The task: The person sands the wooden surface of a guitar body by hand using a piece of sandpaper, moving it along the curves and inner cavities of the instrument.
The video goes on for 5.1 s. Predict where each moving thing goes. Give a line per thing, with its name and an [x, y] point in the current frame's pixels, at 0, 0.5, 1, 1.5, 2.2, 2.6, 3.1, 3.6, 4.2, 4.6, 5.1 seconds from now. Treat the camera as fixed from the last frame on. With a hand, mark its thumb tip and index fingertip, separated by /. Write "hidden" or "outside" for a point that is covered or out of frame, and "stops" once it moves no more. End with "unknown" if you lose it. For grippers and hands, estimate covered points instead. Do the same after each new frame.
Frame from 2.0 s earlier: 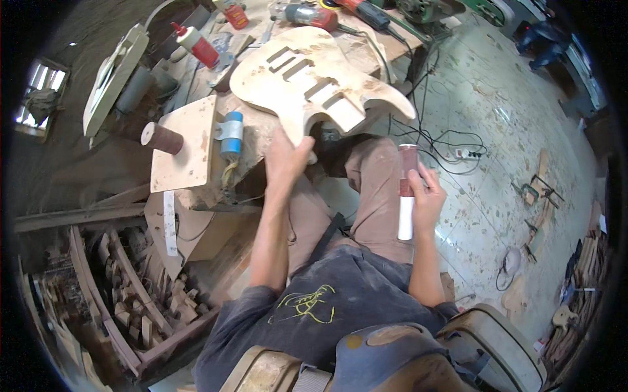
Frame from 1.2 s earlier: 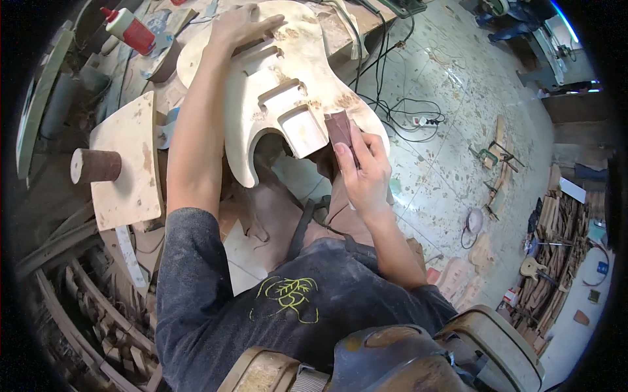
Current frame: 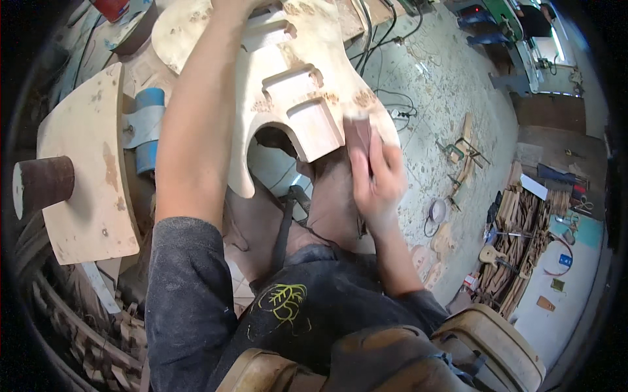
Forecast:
pale wooden guitar body: [270, 41] [271, 42] [265, 40] [264, 40] [263, 37] [257, 37] [254, 37] [258, 40] [261, 37] [256, 34] [263, 36]
white tube wrapped in brown sandpaper: [360, 149] [358, 151] [356, 126] [349, 105] [359, 125] [397, 158] [354, 108] [358, 125] [357, 111] [356, 108] [368, 117]
right hand: [351, 143]/[368, 118] [353, 147]/[369, 122] [354, 139]/[368, 115] [348, 130]/[363, 103] [354, 122]/[368, 96] [384, 161]/[401, 138] [349, 118]/[366, 93] [354, 124]/[367, 98] [351, 113]/[364, 87] [353, 121]/[368, 97] [367, 119]/[385, 99]

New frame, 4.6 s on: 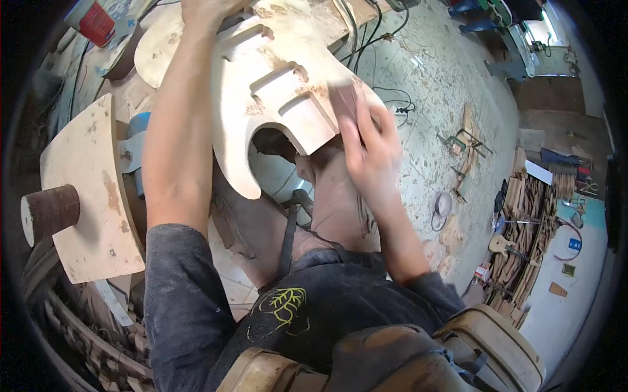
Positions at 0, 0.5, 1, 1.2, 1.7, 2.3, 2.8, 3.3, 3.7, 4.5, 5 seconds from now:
white tube wrapped in brown sandpaper: [348, 114] [361, 121] [352, 121] [353, 93] [355, 96] [381, 148] [353, 125] [349, 122] [346, 103] [343, 102] [364, 158]
right hand: [347, 127]/[360, 101] [360, 123]/[378, 102] [349, 123]/[364, 101] [350, 113]/[365, 87] [353, 114]/[368, 91] [375, 155]/[394, 134] [348, 127]/[364, 102] [350, 126]/[361, 99] [344, 117]/[354, 89] [342, 115]/[351, 86] [362, 166]/[373, 137]

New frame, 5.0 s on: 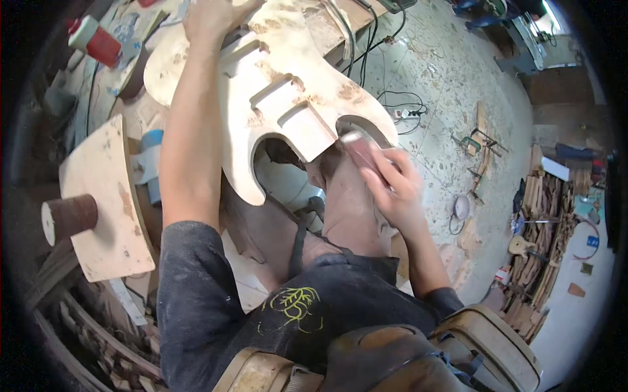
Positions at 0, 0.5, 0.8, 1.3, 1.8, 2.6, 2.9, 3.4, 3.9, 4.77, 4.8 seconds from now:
pale wooden guitar body: hidden [239, 62] [241, 62] [246, 59] [246, 58] [251, 58] [252, 58] [244, 58] [245, 61] [233, 66] [236, 61]
white tube wrapped in brown sandpaper: [366, 161] [365, 141] [340, 119] [346, 103] [357, 97] [357, 110] [349, 122] [341, 117] [360, 124] [403, 101] [404, 95]
right hand: [365, 169]/[372, 140] [361, 151]/[373, 121] [340, 132]/[350, 99] [345, 122]/[357, 92] [352, 114]/[364, 86] [350, 122]/[367, 96] [347, 117]/[361, 90] [345, 135]/[358, 104] [357, 128]/[377, 104] [399, 104]/[413, 92] [403, 94]/[416, 83]

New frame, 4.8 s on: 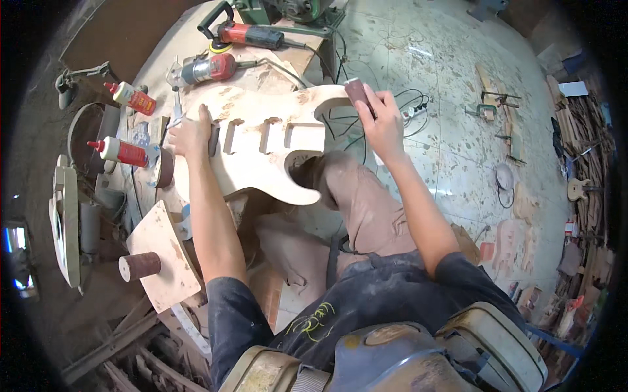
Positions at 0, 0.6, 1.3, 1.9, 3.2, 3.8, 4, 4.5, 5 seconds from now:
pale wooden guitar body: [235, 136] [247, 142] [251, 141] stops
white tube wrapped in brown sandpaper: [361, 106] [334, 110] [334, 86] [335, 109] [366, 89] [341, 89] [348, 85] [347, 84] [381, 79]
left hand: [203, 106]/[183, 120] [301, 85]/[290, 91] [309, 83]/[293, 96] stops
right hand: [359, 106]/[365, 90] [335, 111]/[338, 91] [335, 99]/[336, 78] [340, 108]/[341, 89] [359, 97]/[367, 79] [340, 100]/[343, 81] [343, 97]/[346, 77] [343, 103]/[345, 83] [370, 89]/[378, 72]

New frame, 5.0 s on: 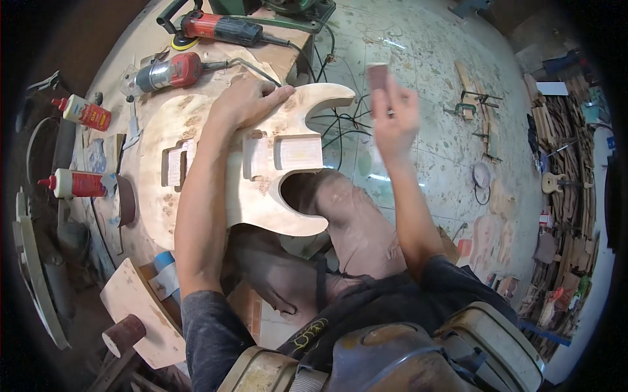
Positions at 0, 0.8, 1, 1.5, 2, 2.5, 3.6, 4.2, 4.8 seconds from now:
white tube wrapped in brown sandpaper: [380, 90] [351, 114] [339, 107] [341, 105] [350, 104] [354, 141] [311, 110] [375, 148] [329, 181]
left hand: [292, 90]/[269, 102] [289, 91]/[266, 102] [288, 90]/[265, 100] [288, 91]/[263, 103] [288, 88]/[262, 102] [287, 90]/[262, 103] [285, 86]/[271, 93] [298, 106]/[280, 113] [194, 84]/[177, 89]
right hand: [366, 101]/[377, 82] [351, 116]/[363, 94] [340, 115]/[350, 93] [342, 115]/[355, 93] [345, 110]/[361, 90] [344, 139]/[355, 120] [319, 124]/[308, 100] [372, 160]/[359, 131] [335, 190]/[326, 162]

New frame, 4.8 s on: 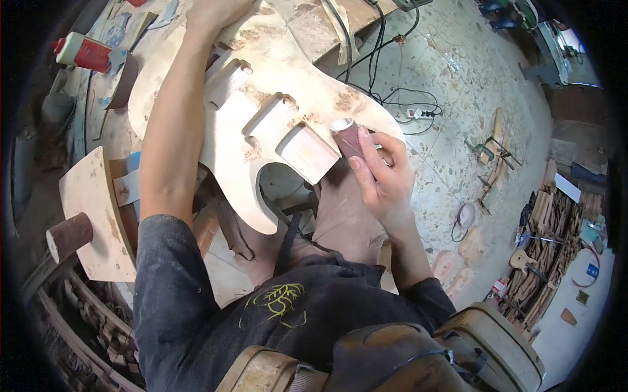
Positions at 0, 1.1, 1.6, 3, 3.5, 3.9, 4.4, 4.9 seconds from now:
white tube wrapped in brown sandpaper: [352, 149] [353, 139] [364, 129] [382, 121] [373, 122] [364, 139] [369, 113] [374, 116]
right hand: [352, 161]/[359, 129] [355, 150]/[363, 121] [364, 137]/[376, 110] [376, 132]/[394, 108] [365, 133]/[382, 109] [364, 143]/[380, 118] [365, 124]/[381, 100] [362, 132]/[378, 108]

